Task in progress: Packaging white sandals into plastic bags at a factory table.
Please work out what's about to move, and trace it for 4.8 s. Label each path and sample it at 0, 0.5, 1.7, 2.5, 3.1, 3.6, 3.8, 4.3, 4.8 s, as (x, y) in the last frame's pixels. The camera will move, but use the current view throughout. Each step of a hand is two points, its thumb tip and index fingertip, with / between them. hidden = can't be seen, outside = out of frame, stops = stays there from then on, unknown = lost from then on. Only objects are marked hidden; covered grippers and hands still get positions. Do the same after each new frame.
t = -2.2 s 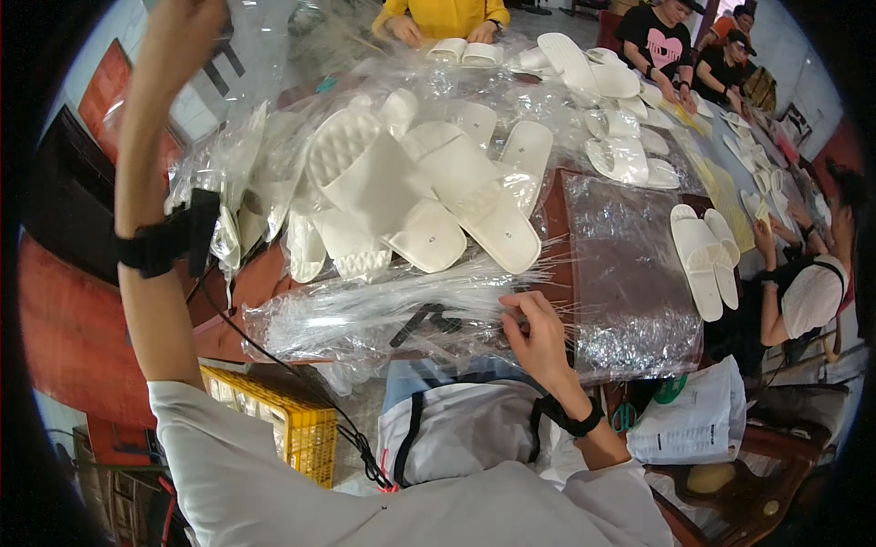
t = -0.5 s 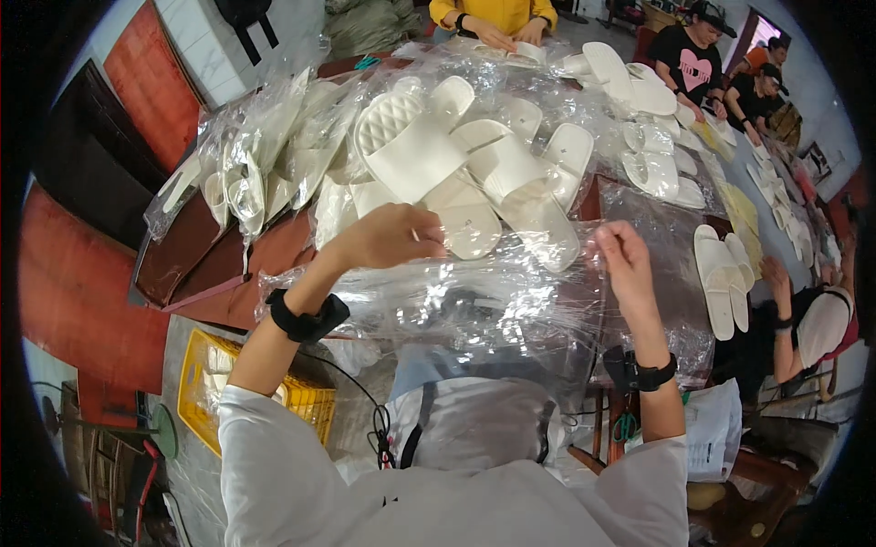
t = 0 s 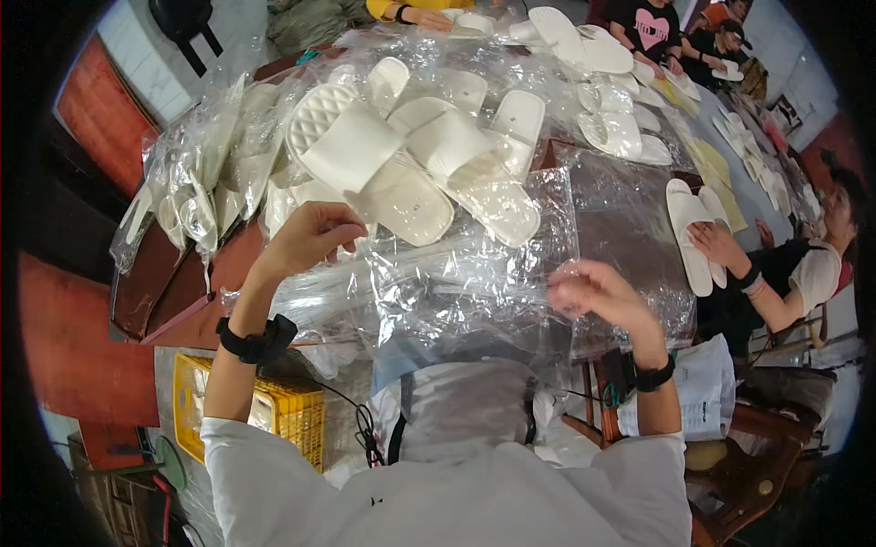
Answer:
clear plastic bag: (472, 280) (586, 262) (624, 255) (634, 251) stops
white slide sandal: (367, 167) (367, 167) (367, 167) (367, 167) (377, 164) (423, 272) (437, 295) stops
white slide sandal: (465, 167) (465, 167) (465, 167) (465, 167) (470, 160) (499, 242) (500, 263) (498, 266) (512, 257)
left hand: (359, 230)/(361, 235) (482, 241)/(464, 212) (609, 273)/(604, 228) (391, 220)/(375, 149) (384, 178)/(350, 110) (413, 276)/(392, 189) (421, 295)/(407, 225) (422, 300)/(405, 229) (428, 298)/(412, 225)
right hand: (567, 276)/(556, 277) (664, 268)/(657, 279) (670, 240)/(688, 229) (627, 278)/(631, 250) (454, 165)/(450, 172) (501, 250)/(485, 248) (497, 275)/(484, 271) (517, 295)/(502, 277) (461, 286)/(479, 269)

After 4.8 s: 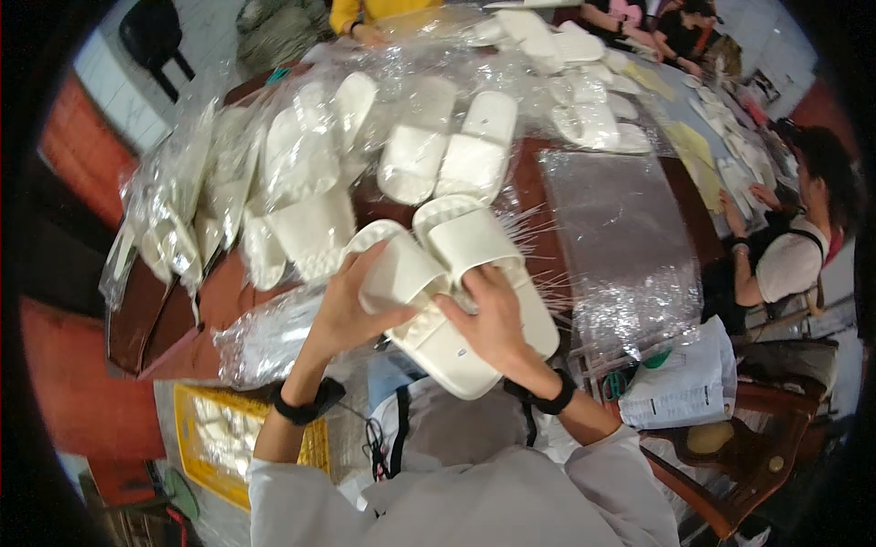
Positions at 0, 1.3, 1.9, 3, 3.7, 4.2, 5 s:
white slide sandal: (420, 308) (659, 218) (654, 207) (664, 213) stops
white slide sandal: (490, 267) (695, 219) (685, 199) (696, 217) stops
clear plastic bag: (294, 185) (294, 185) (294, 185) (294, 185) (295, 190) (306, 205) (346, 247)
white slide sandal: (307, 189) (307, 189) (307, 189) (307, 189) (308, 180) (313, 202) (363, 254)
white slide sandal: (263, 243) (263, 243) (263, 243) (263, 243) (259, 231) (266, 243) (303, 215)
left hand: (410, 316)/(386, 244) (562, 332)/(587, 288) (548, 367)/(570, 308) (316, 328)/(301, 296) unknown
right hand: (443, 299)/(459, 280) (688, 201)/(695, 215) (674, 221)/(685, 205) (354, 287)/(343, 249) (317, 216)/(334, 208) (325, 227)/(339, 214) (364, 361)/(363, 332)

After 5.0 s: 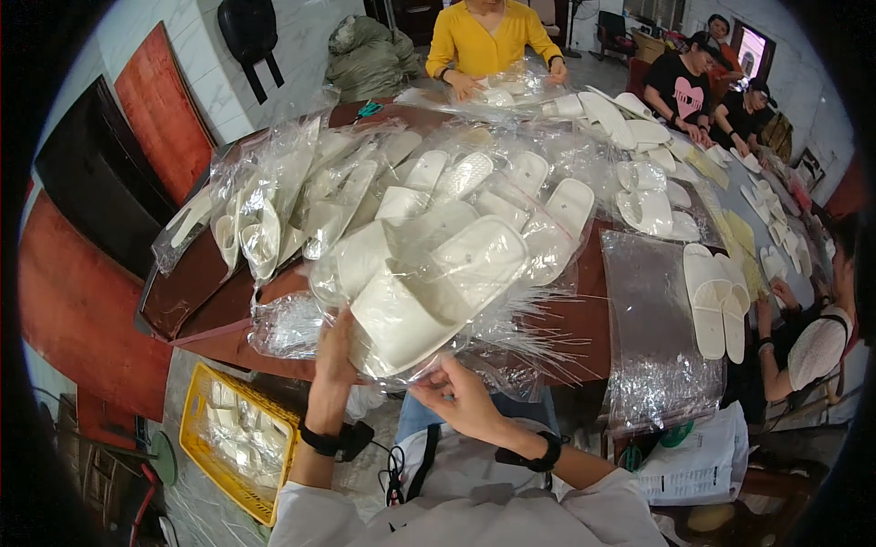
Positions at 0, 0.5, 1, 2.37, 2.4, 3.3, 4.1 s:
clear plastic bag: (424, 284) (433, 292) (443, 290) (231, 247) (222, 248) (490, 367) (548, 340)
white slide sandal: (438, 294) (425, 323) (435, 321) (489, 330) stops
white slide sandal: (390, 246) (431, 252) (457, 258) (525, 272) (524, 272) (530, 277) (530, 277)
left hand: (348, 305)/(351, 290) (352, 252)/(360, 243) (377, 249)/(383, 251) (214, 214)/(222, 204) (200, 220)/(208, 209) (472, 277)/(482, 281) (483, 277)/(474, 288)
right hand: (420, 387)/(425, 361) (538, 368)/(542, 358) (516, 312)/(530, 304) (584, 313)/(581, 311) (583, 312)/(581, 311) (625, 305)/(612, 295) (636, 266)/(622, 270)

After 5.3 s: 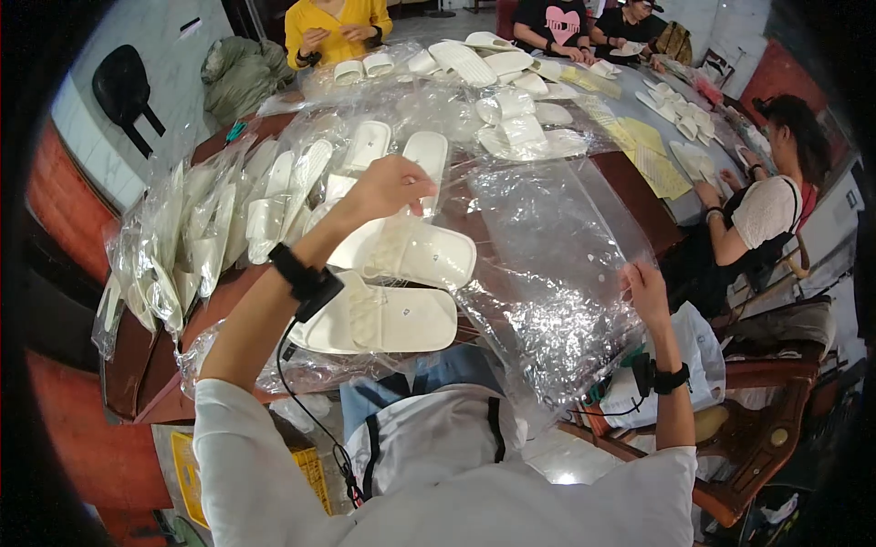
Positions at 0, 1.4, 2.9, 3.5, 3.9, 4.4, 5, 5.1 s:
clear plastic bag: (541, 273) (574, 260) (541, 253) stops
left hand: (434, 187)/(427, 195) (509, 225)/(507, 200) (396, 280)/(402, 261) (406, 283)/(409, 279) (403, 277)/(402, 274) (397, 279)/(399, 276) stops
right hand: (628, 265)/(624, 277) (585, 366)/(591, 360) (429, 273)/(437, 274) (422, 285)/(428, 280) (428, 280)/(433, 277) (424, 281)/(425, 277) stops

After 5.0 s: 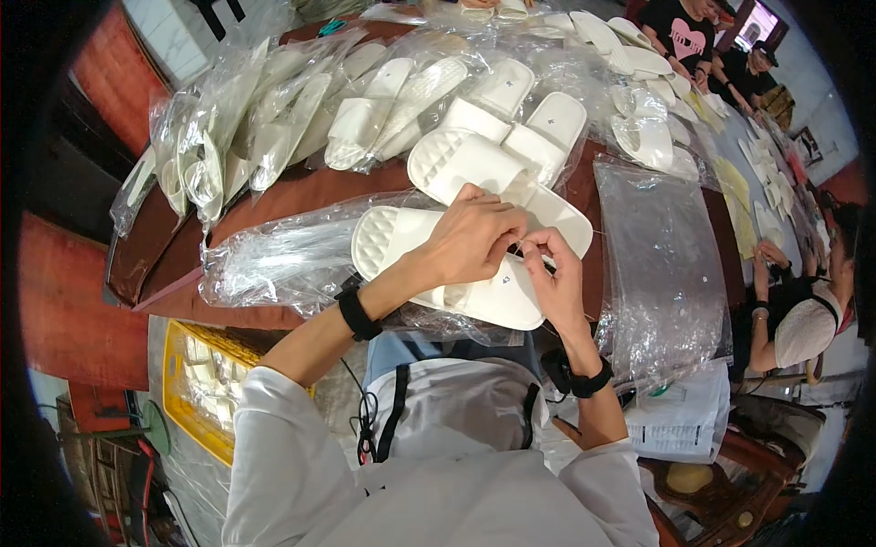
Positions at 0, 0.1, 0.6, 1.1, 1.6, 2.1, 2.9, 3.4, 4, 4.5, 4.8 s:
white slide sandal: (446, 268) (447, 268) (441, 263) (444, 264) (444, 265) (443, 265) (447, 266) (445, 266) (444, 264) (447, 266) (456, 250)
left hand: (505, 239)/(512, 236) (505, 238)/(512, 235) (507, 241)/(515, 235) (480, 264)/(490, 259) (485, 274)/(490, 270) (483, 276)/(491, 272) (484, 270)/(488, 268) (493, 247)/(503, 242) (491, 247)/(502, 242) (424, 248)/(437, 237) (401, 294)/(410, 286)
right hand: (527, 248)/(527, 246) (526, 248)/(526, 246) (496, 284)/(516, 283) (494, 287)/(506, 284) (508, 288)/(519, 286) (504, 283)/(514, 280) (510, 245)/(520, 245) (516, 263)/(525, 258) (512, 254)/(521, 252) (476, 244)/(498, 225) (464, 214)/(480, 209)

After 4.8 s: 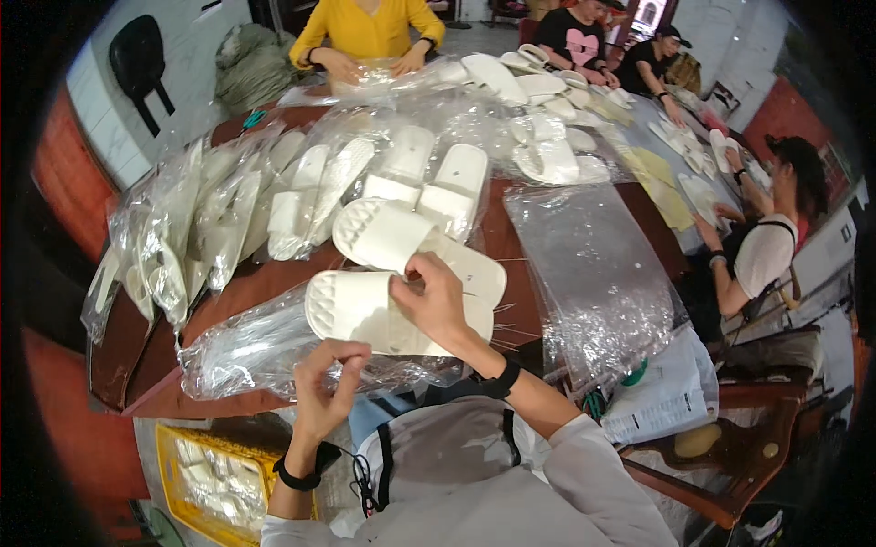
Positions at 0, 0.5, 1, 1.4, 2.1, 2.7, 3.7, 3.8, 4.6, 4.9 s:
white slide sandal: (397, 312) (537, 285) (641, 244) (638, 243) (641, 245) (641, 245) hidden hidden hidden hidden
white slide sandal: (418, 249) (569, 215) (668, 230) (667, 229) (670, 237) hidden hidden hidden hidden hidden
clear plastic bag: (428, 178) (428, 178) (428, 178) (428, 178) (425, 207) (446, 188) (328, 218) (324, 215) (53, 320) (156, 305)
white slide sandal: (400, 170) (400, 170) (400, 170) (400, 170) (397, 202) (406, 194) (344, 193) (343, 190) (326, 227) (326, 227)
white slide sandal: (454, 190) (454, 190) (454, 190) (454, 190) (456, 211) (465, 187) (324, 262) (320, 259) (322, 299) (322, 299)
left hand: (358, 359)/(364, 351) (497, 400)/(509, 385) (557, 344)/(544, 302) (548, 347)/(541, 304) (430, 335)/(423, 291) (419, 284)/(432, 274) (275, 134)/(296, 125) (272, 128)/(293, 119) (51, 199)/(67, 161) (133, 225)/(163, 185)
right hand: (397, 280)/(410, 272) (593, 262)/(590, 252) (664, 223)/(669, 230) (654, 232)/(668, 224) (474, 213)/(483, 216) (482, 173)/(476, 176) (433, 349)/(430, 337) (433, 350)/(430, 337) (446, 348)/(443, 332) (518, 318)/(514, 301)

